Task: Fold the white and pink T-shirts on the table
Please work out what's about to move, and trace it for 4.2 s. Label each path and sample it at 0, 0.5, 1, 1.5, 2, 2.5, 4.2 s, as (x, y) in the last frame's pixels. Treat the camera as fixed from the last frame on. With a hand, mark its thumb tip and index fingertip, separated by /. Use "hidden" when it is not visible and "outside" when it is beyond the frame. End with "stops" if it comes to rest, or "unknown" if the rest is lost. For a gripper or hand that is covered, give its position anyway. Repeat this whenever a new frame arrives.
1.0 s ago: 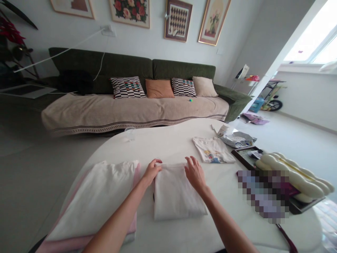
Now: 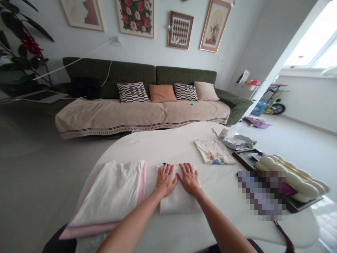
white T-shirt with navy collar: (179, 193) (186, 213) (188, 171) (186, 195) (180, 207) (188, 212) (191, 210)
left hand: (176, 179)/(174, 167) (164, 190)/(163, 182) (166, 180)/(170, 166) (169, 192)/(176, 184) (187, 244)/(188, 228) (183, 204)/(184, 188) (180, 208)/(179, 191)
right hand: (178, 175)/(180, 165) (188, 186)/(189, 178) (210, 176)/(204, 170) (180, 205)/(178, 197) (210, 219)/(196, 215) (193, 209)/(199, 195) (194, 245)/(187, 226)

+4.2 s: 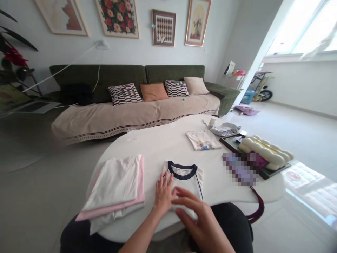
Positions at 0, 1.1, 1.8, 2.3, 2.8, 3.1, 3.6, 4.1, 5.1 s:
white T-shirt with navy collar: (183, 186) (183, 194) (206, 141) stops
left hand: (174, 187)/(173, 174) (171, 189)/(171, 189) (198, 138)/(197, 137) (191, 151)/(189, 149) (130, 192)/(128, 183) (135, 198)/(131, 184) (133, 196)/(132, 190) (121, 164)/(124, 159) (120, 222)/(128, 224)
right hand: (180, 204)/(176, 194) (199, 187)/(200, 191) (216, 135)/(216, 134) (195, 144)/(197, 138) (175, 194)/(173, 184) (175, 202)/(173, 186) (176, 201)/(173, 187) (175, 200)/(174, 187) (129, 219)/(120, 208)

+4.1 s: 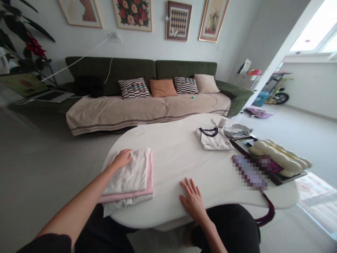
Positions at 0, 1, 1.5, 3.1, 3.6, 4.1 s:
white T-shirt with pink cartoon print: (129, 172) (127, 176) (136, 180) (188, 111) (188, 161) (184, 174)
left hand: (131, 156)/(133, 151) (133, 209)/(140, 212) (121, 199)/(119, 203) (139, 77)/(139, 76) (153, 184)/(158, 183) (170, 179)/(173, 177)
right hand: (183, 195)/(181, 183) (142, 208)/(133, 196) (171, 210)/(175, 217) unknown

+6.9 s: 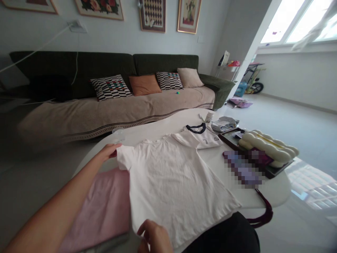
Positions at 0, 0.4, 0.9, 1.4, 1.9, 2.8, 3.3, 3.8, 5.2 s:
white T-shirt with pink cartoon print: (173, 185) (184, 178) (184, 180) (182, 179) (181, 177) (182, 180) (181, 180) (175, 188) (170, 188)
right hand: (145, 248)/(137, 236) (180, 221)/(178, 216) (180, 229)/(179, 210) (187, 229)/(183, 208) (162, 223)/(158, 203) (161, 224)/(158, 198) (214, 186)/(215, 177) (211, 203)/(205, 202) (190, 230)/(183, 222)

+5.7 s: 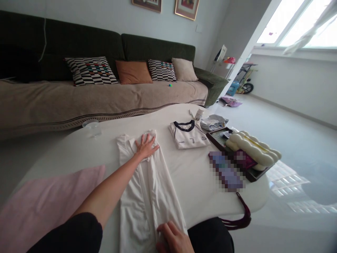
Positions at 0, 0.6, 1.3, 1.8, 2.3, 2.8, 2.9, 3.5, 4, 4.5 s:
white T-shirt with pink cartoon print: (148, 191) (147, 192) (143, 187) (144, 195) (145, 237) (134, 234) (137, 211) (143, 179) (144, 182) (146, 179)
left hand: (159, 147)/(156, 138) (157, 151)/(152, 143) outside/(150, 249) outside/(149, 250) outside outside (109, 219)/(118, 211) (124, 154)/(123, 153) (136, 161)/(136, 149) (130, 156)/(129, 153)
right hand: (163, 247)/(157, 234) (153, 227)/(153, 200) (155, 225)/(155, 203) (180, 235)/(183, 223) outside outside (170, 208)/(169, 200) (156, 150)/(156, 150) (149, 160)/(149, 150) (155, 150)/(158, 147)

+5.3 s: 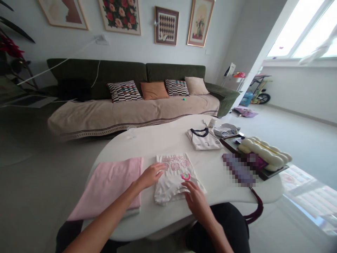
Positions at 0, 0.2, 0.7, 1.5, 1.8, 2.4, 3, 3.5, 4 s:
white T-shirt with pink cartoon print: (177, 177) (179, 176) (179, 178) (181, 183) (182, 183) (183, 183) (189, 184) (207, 141) (205, 140)
left hand: (163, 174)/(168, 170) (168, 166)/(171, 161) (174, 198)/(172, 197) (178, 168)/(174, 158) (176, 168)/(173, 156) (173, 172)/(173, 171) (178, 173)/(184, 173) (198, 139)/(197, 134) (189, 153)/(185, 150)
right hand: (187, 195)/(180, 186) (158, 200)/(155, 189) (191, 185)/(188, 178) (186, 168)/(188, 160) (189, 167)/(191, 158) (198, 178)/(199, 180) (201, 174)/(197, 171) (215, 136)/(214, 132) (197, 143)/(197, 138)

